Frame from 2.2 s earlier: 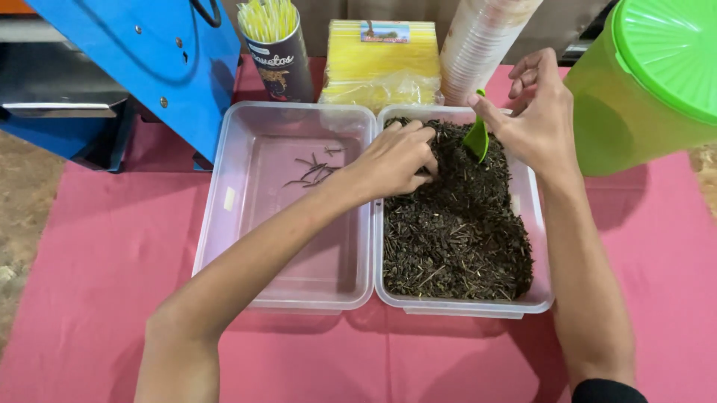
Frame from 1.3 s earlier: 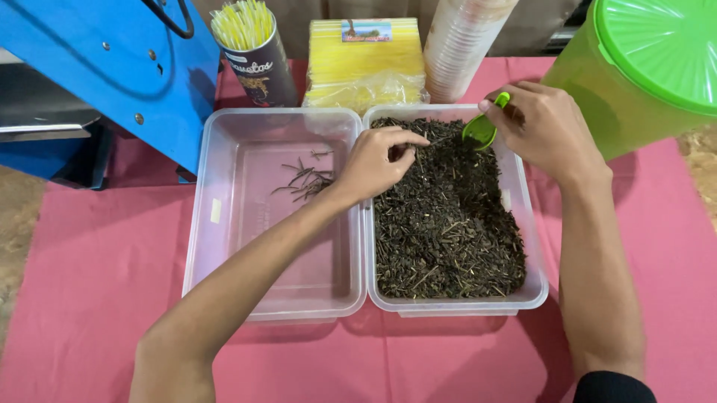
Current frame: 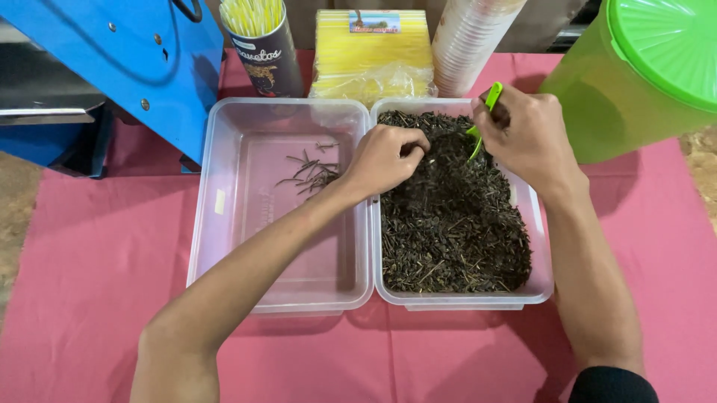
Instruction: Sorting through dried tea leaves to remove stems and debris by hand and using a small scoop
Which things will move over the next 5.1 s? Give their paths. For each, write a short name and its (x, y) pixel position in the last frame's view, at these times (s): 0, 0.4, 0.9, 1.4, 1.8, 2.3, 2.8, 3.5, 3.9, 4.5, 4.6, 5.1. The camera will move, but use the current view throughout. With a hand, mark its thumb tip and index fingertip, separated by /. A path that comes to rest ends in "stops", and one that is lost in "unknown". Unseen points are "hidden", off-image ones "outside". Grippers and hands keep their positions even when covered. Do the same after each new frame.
small green plastic scoop: (483, 123) (515, 110) (480, 123) (469, 137) (442, 179) (432, 232) (429, 231) (479, 158) (458, 121) (471, 114) (469, 116) (463, 118)
left hand: (419, 152)/(429, 157) (415, 141)/(429, 143) (414, 150)/(435, 122) (403, 120)/(417, 108) (410, 129)/(421, 118) (409, 128)/(421, 118) (409, 129)/(421, 119) (399, 115)/(409, 107) (381, 134)/(394, 102) (416, 145)/(410, 110) (411, 147)/(407, 120) (421, 154)/(427, 133)
right hand: (475, 117)/(489, 127) (509, 105)/(509, 88) (474, 121)/(459, 111) (480, 149)/(467, 138) (458, 192)/(434, 167) (443, 227)/(426, 232) (443, 228)/(427, 231) (493, 166)/(481, 149) (474, 141)/(463, 112) (487, 113)/(489, 104) (481, 122)/(483, 117) (469, 119)/(463, 114)

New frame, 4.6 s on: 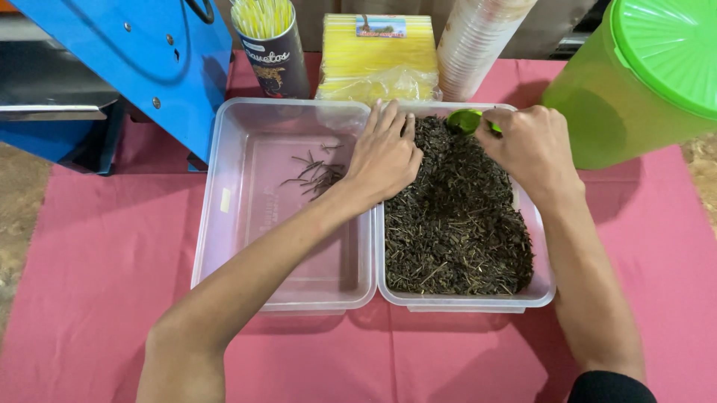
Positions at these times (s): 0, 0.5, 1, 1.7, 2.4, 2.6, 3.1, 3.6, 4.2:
small green plastic scoop: (473, 121) (467, 122) (468, 125) (488, 122) (471, 131) (467, 132) (462, 134) (463, 126) (477, 138)
left hand: (415, 150)/(411, 123) (425, 157)/(432, 137) (412, 139)/(433, 106) (427, 147)/(432, 138) (426, 149)/(431, 138) (425, 146)/(430, 139) (428, 146)/(431, 140) (423, 136)/(423, 137) (427, 147)/(419, 152)
right hand: (485, 127)/(486, 122) (473, 124)/(468, 118) (482, 129)/(472, 120) (503, 123)/(494, 114) (479, 134)/(471, 133) (477, 132)/(469, 127) (463, 132)/(458, 128) (472, 132)/(465, 122) (491, 121)/(492, 137)

